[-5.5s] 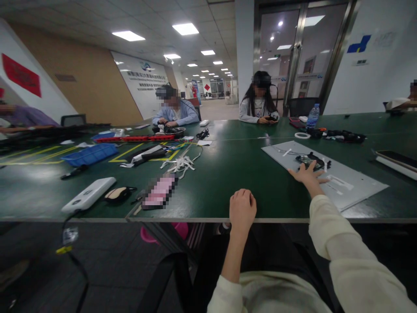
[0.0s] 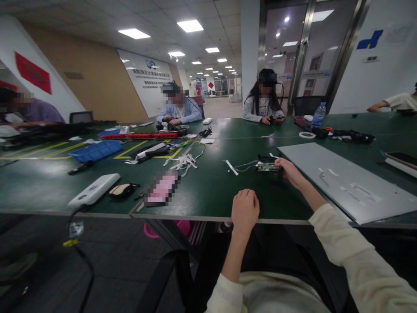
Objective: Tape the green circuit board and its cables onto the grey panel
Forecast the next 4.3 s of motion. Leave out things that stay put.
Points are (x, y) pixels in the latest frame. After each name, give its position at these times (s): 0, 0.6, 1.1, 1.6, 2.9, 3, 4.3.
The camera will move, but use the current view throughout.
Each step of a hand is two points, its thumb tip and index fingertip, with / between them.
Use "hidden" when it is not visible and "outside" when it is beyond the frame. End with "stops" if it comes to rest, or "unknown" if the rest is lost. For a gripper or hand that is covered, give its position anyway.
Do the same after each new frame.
grey metal panel: (342, 177) (342, 177) (342, 177) (342, 177) (342, 177) (342, 177) (329, 171)
white tape strip: hidden hidden (329, 175) (324, 172) (246, 214) (246, 213) (243, 169)
white tape strip: (276, 157) (274, 162) (277, 168) stops
left hand: (254, 196)/(256, 198) (255, 196)/(257, 197) (254, 196)/(257, 198) (255, 196)/(257, 198) (256, 196)/(257, 195) (256, 196)/(257, 195) (264, 180)/(261, 161)
right hand: (277, 165)/(276, 166) (273, 169)/(276, 162) (301, 161)/(305, 156) (312, 160)/(314, 156) (343, 175)/(351, 171) (344, 178)/(349, 176) (322, 175)/(328, 174)

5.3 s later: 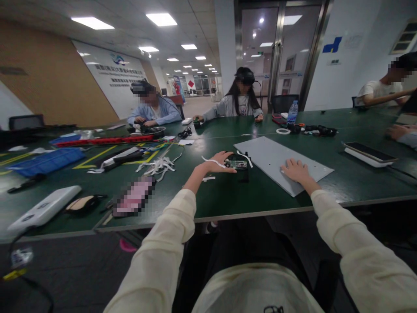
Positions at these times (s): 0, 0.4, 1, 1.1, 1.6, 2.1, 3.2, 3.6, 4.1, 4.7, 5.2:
grey metal panel: (281, 163) (275, 169) (254, 176) (254, 177) (252, 177) (252, 177) (249, 176) (249, 175) (248, 174) (241, 181) (240, 182)
green circuit board in black frame with cables: (237, 163) (229, 155) (235, 165) (236, 168) (235, 173) (235, 174) (235, 174) (236, 172) (236, 175) (244, 178) (243, 179)
white tape strip: (213, 162) (202, 155) (210, 163) (213, 166) (200, 171) (173, 194) (186, 171) (214, 173) (214, 177) (222, 182) (222, 185)
white tape strip: (246, 158) (237, 149) (243, 160) (244, 163) (244, 167) (244, 168) (244, 168) (245, 167) (243, 168) (249, 169) (248, 169)
left hand: (235, 173)/(234, 153) (226, 165)/(225, 145) (232, 175)/(232, 154) (233, 178)/(233, 157) (221, 180)/(218, 160) (194, 191)/(197, 186) (204, 178)/(209, 168) (234, 177)/(230, 161) (236, 182)/(232, 167) (244, 186)/(238, 170) (245, 187)/(237, 171)
right hand: (283, 167)/(287, 163) (278, 173)/(279, 165) (268, 179)/(262, 168) (268, 179)/(261, 168) unknown

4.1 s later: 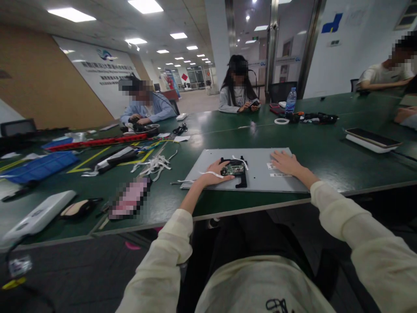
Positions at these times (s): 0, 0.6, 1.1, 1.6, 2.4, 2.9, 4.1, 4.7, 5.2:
grey metal panel: (246, 169) (238, 176) (237, 177) stops
green circuit board in black frame with cables: (234, 170) (242, 172) (242, 173) (241, 172) stops
white tape strip: (211, 173) (220, 178) (219, 181) (218, 181) (218, 180) (217, 181) (234, 173) stops
left hand: (234, 177)/(229, 161) (243, 181)/(236, 164) (243, 182)/(235, 165) (241, 180)/(233, 165) (240, 179)/(232, 165) (239, 179)/(231, 165) (241, 164)/(240, 162) (240, 165)/(239, 162) (240, 165)/(236, 156)
right hand: (273, 161)/(271, 155) (267, 163)/(264, 156) (266, 164)/(264, 156) (265, 164)/(264, 156) (265, 164)/(263, 157) (264, 164)/(263, 157) (251, 158)/(253, 162) (246, 161)/(249, 163) (248, 155)/(250, 158)

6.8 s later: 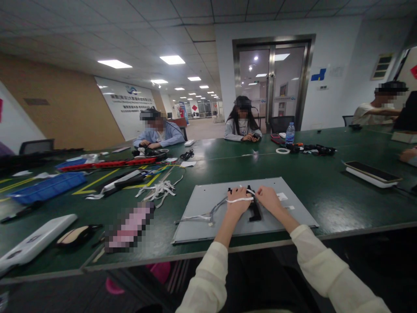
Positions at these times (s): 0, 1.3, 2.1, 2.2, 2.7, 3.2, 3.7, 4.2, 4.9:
white tape strip: (240, 200) (239, 199) (241, 201) (242, 201) (241, 199) (242, 200) (242, 200) (258, 193) (256, 202)
left hand: (247, 195)/(246, 192) (248, 194)/(246, 191) (250, 193)/(250, 194) (251, 193)/(249, 193) (251, 194)/(247, 192) (252, 193)/(248, 193) (252, 196)/(250, 194) (253, 193)/(250, 194) (243, 190)/(258, 209)
right hand: (257, 194)/(258, 196) (256, 196)/(254, 189) (258, 196)/(256, 187) (259, 195)/(256, 187) (259, 196)/(257, 187) (256, 189)/(254, 191) (251, 195)/(251, 193) (269, 191)/(265, 189) (269, 196)/(263, 194)

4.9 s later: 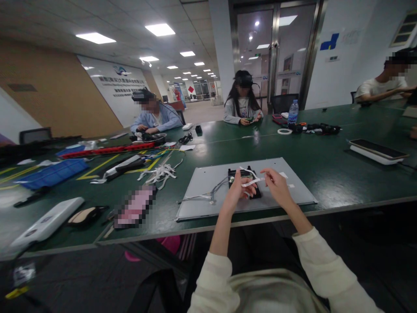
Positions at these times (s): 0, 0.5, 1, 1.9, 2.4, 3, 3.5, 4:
white tape strip: (253, 182) (256, 185) (256, 187) stops
left hand: (240, 171)/(255, 188) (250, 185)/(250, 191) (251, 189)/(250, 192) (228, 191)/(228, 195) (198, 203)/(200, 193) (202, 199)/(206, 195) stops
right hand: (266, 176)/(260, 174) (263, 181)/(260, 180) (262, 185)/(259, 180) (269, 185)/(266, 179) (268, 186)/(266, 179) (267, 186)/(265, 180) (235, 190)/(230, 185) (208, 202)/(203, 187)

